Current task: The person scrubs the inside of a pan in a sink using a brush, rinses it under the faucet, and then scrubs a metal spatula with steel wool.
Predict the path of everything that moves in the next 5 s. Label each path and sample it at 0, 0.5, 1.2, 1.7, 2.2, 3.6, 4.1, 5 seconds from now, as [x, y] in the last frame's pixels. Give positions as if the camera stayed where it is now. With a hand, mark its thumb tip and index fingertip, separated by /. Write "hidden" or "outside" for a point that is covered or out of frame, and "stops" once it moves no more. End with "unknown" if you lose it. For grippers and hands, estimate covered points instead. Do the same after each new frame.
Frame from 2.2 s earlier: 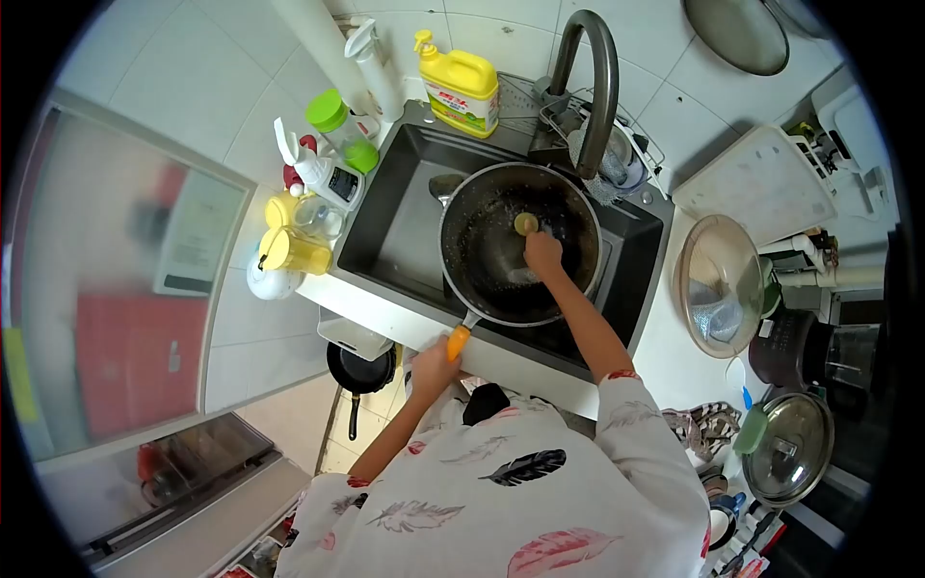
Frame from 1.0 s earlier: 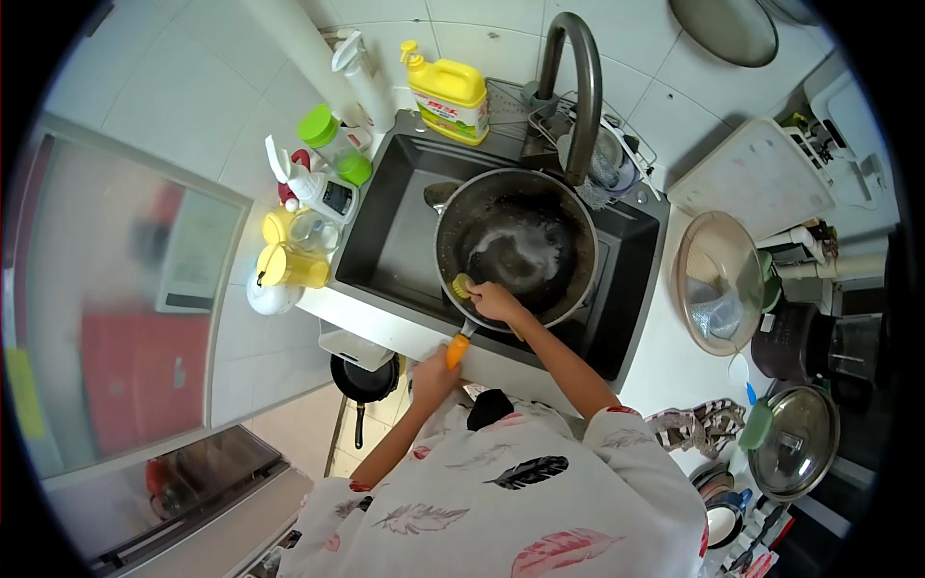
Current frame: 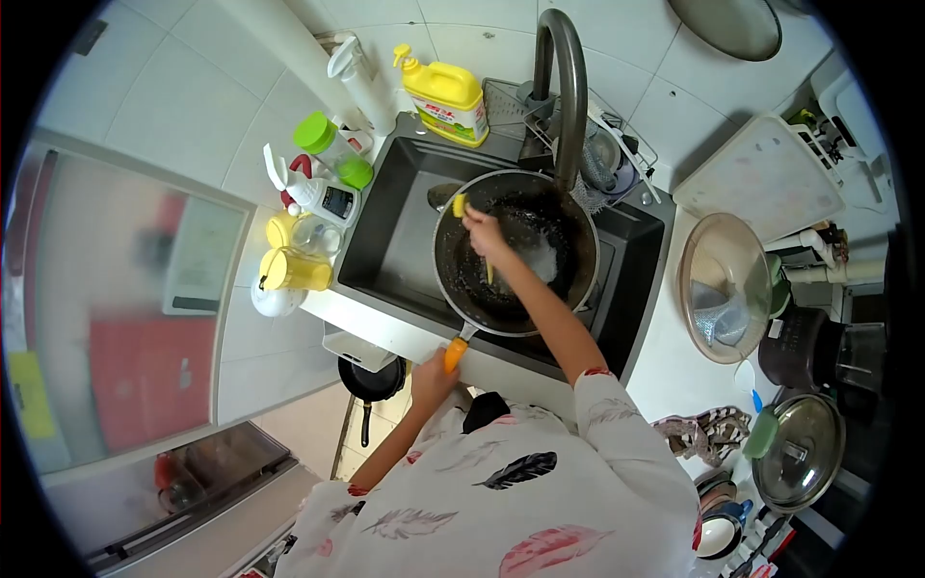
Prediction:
yellow dish brush: [462, 210] [543, 192] [557, 281] [471, 268] [487, 207] [518, 277] [518, 269] [548, 240]
right hand: [462, 218]/[460, 206] [544, 189]/[546, 198] [558, 289]/[556, 286] [481, 284]/[481, 276] [488, 224]/[489, 207] [528, 293]/[529, 292] [525, 286]/[527, 286] [544, 255]/[546, 252]

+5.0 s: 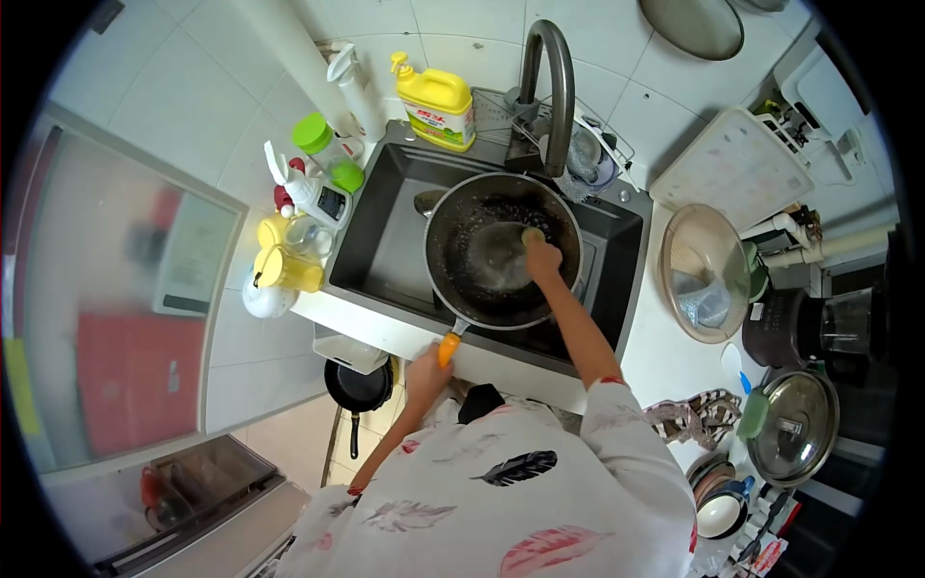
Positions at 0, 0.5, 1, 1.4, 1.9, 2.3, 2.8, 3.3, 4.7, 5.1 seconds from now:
yellow dish brush: [533, 238] [464, 235] [467, 236] [440, 251] [510, 205] [475, 305] [440, 277] [568, 252] [499, 292] [526, 230]
right hand: [530, 252]/[531, 250] [469, 255]/[470, 255] [469, 260]/[470, 255] [445, 264]/[444, 242] [503, 227]/[509, 221] [489, 318]/[474, 305] [441, 278]/[439, 288] [575, 266]/[572, 260] [507, 307]/[500, 290] [524, 248]/[526, 237]

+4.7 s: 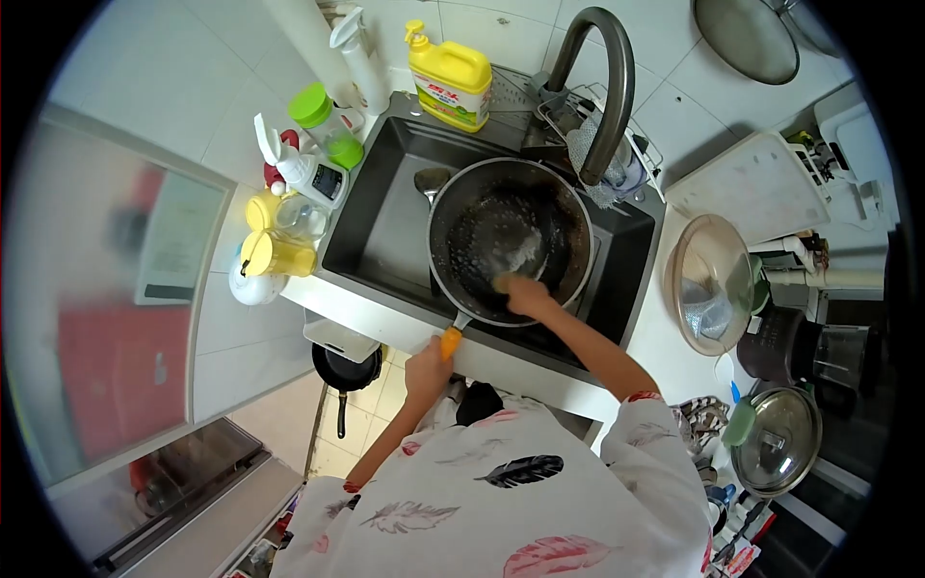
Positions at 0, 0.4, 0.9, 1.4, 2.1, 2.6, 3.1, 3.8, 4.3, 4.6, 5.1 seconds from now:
yellow dish brush: [503, 285] [534, 220] [502, 228] [482, 284] [531, 163] [524, 166] [522, 210] [531, 293] [472, 252] [503, 221] [521, 287]
right hand: [510, 300]/[504, 282] [532, 239]/[534, 227] [501, 244]/[504, 243] [492, 299]/[489, 284] [544, 175]/[552, 164] [536, 185]/[547, 175] [539, 227]/[544, 217] [550, 309]/[550, 309] [486, 277]/[488, 277] [511, 242]/[511, 241] [504, 310]/[504, 309]

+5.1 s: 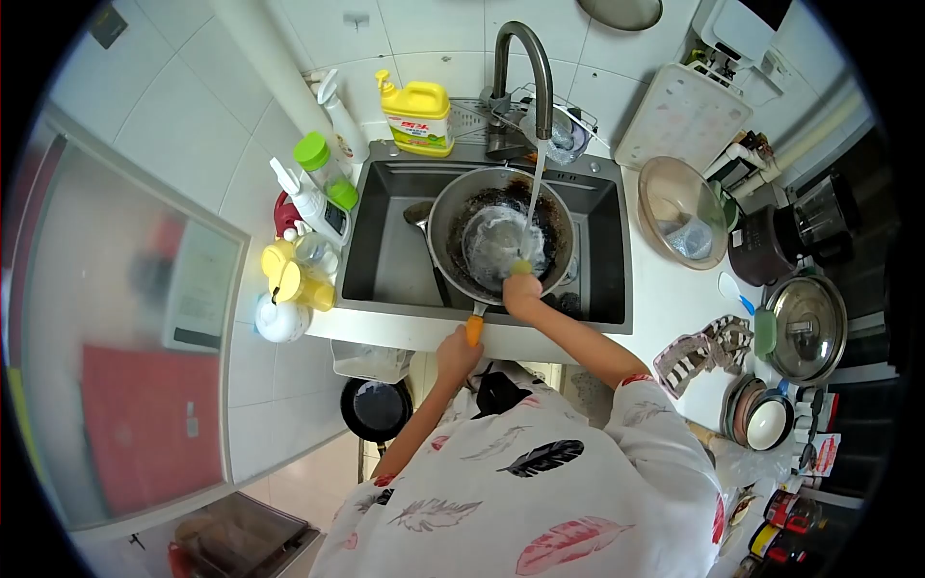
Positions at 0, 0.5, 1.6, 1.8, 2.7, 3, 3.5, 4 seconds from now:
yellow dish brush: [522, 269] [466, 237] [533, 256] [531, 257] [511, 243] [492, 241] [478, 236] [524, 259]
left hand: [479, 345]/[466, 338] [478, 345]/[466, 338] [478, 344]/[465, 336] [477, 348]/[463, 339] [460, 348]/[453, 342] stops
right hand: [514, 293]/[513, 293] [476, 257]/[477, 261] [559, 262]/[564, 279] [557, 262]/[565, 276] [552, 243]/[563, 249] [535, 233]/[548, 236] [517, 224]/[534, 225] [563, 262]/[574, 271]

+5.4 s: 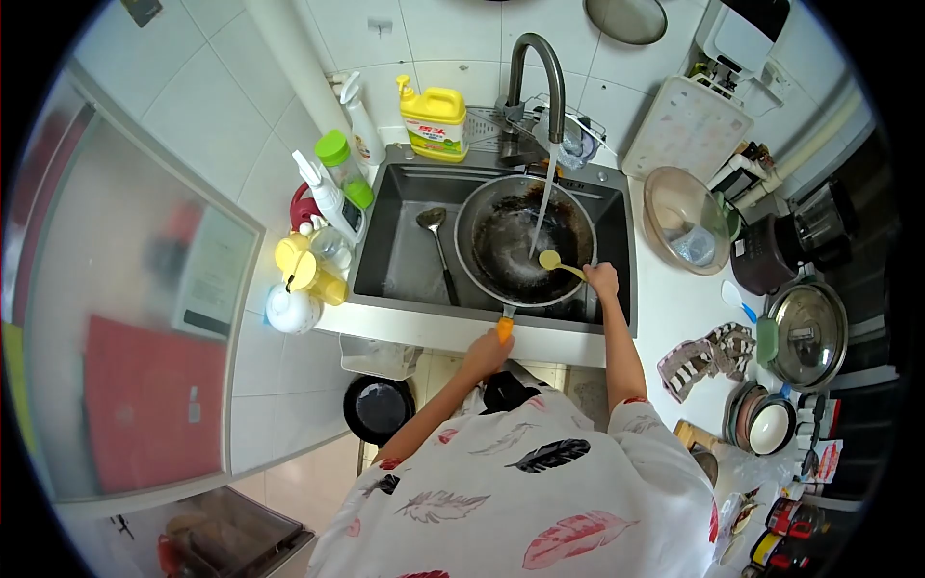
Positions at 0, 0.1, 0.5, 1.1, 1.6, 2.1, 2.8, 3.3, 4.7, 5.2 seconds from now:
yellow dish brush: [554, 262] [556, 260] [542, 277] [509, 281] [477, 247] [512, 289] [544, 264] [484, 223] [469, 247] [459, 215]
right hand: [582, 267]/[594, 273] [584, 266]/[594, 272] [551, 276]/[561, 275] [523, 271]/[533, 279] [488, 263]/[492, 268] [531, 287]/[540, 291] [545, 278]/[548, 278] [485, 245]/[488, 249] [487, 255]/[492, 265] [476, 234]/[479, 238]

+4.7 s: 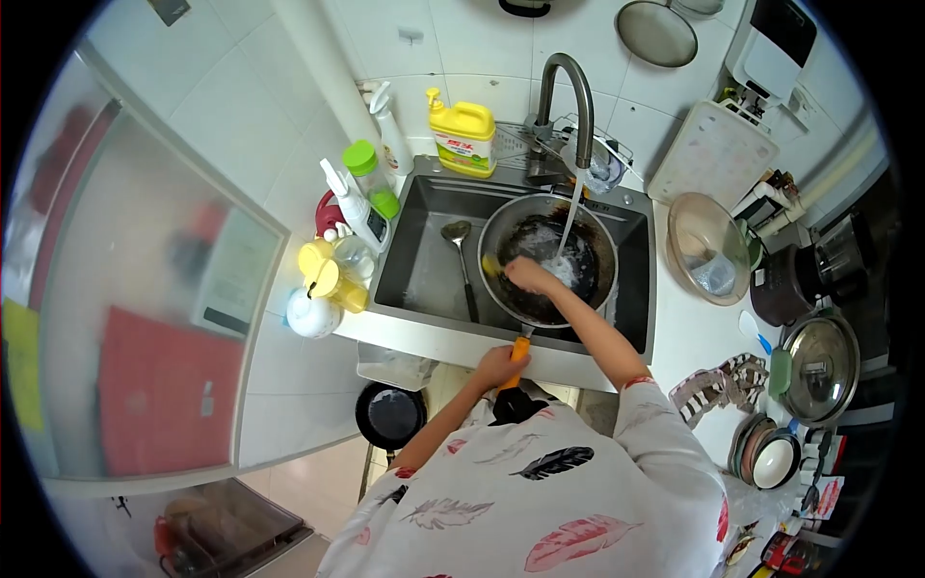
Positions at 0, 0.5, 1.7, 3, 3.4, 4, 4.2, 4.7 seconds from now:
yellow dish brush: [491, 264] [483, 233] [484, 283] [582, 223] [504, 224] [565, 254] [560, 292] [553, 241]
right hand: [509, 274]/[514, 284] [499, 252]/[502, 256] [502, 304]/[497, 294] [586, 247]/[589, 247] [515, 247]/[515, 234] [571, 276]/[568, 268] [572, 310]/[571, 306] [560, 266]/[559, 256]

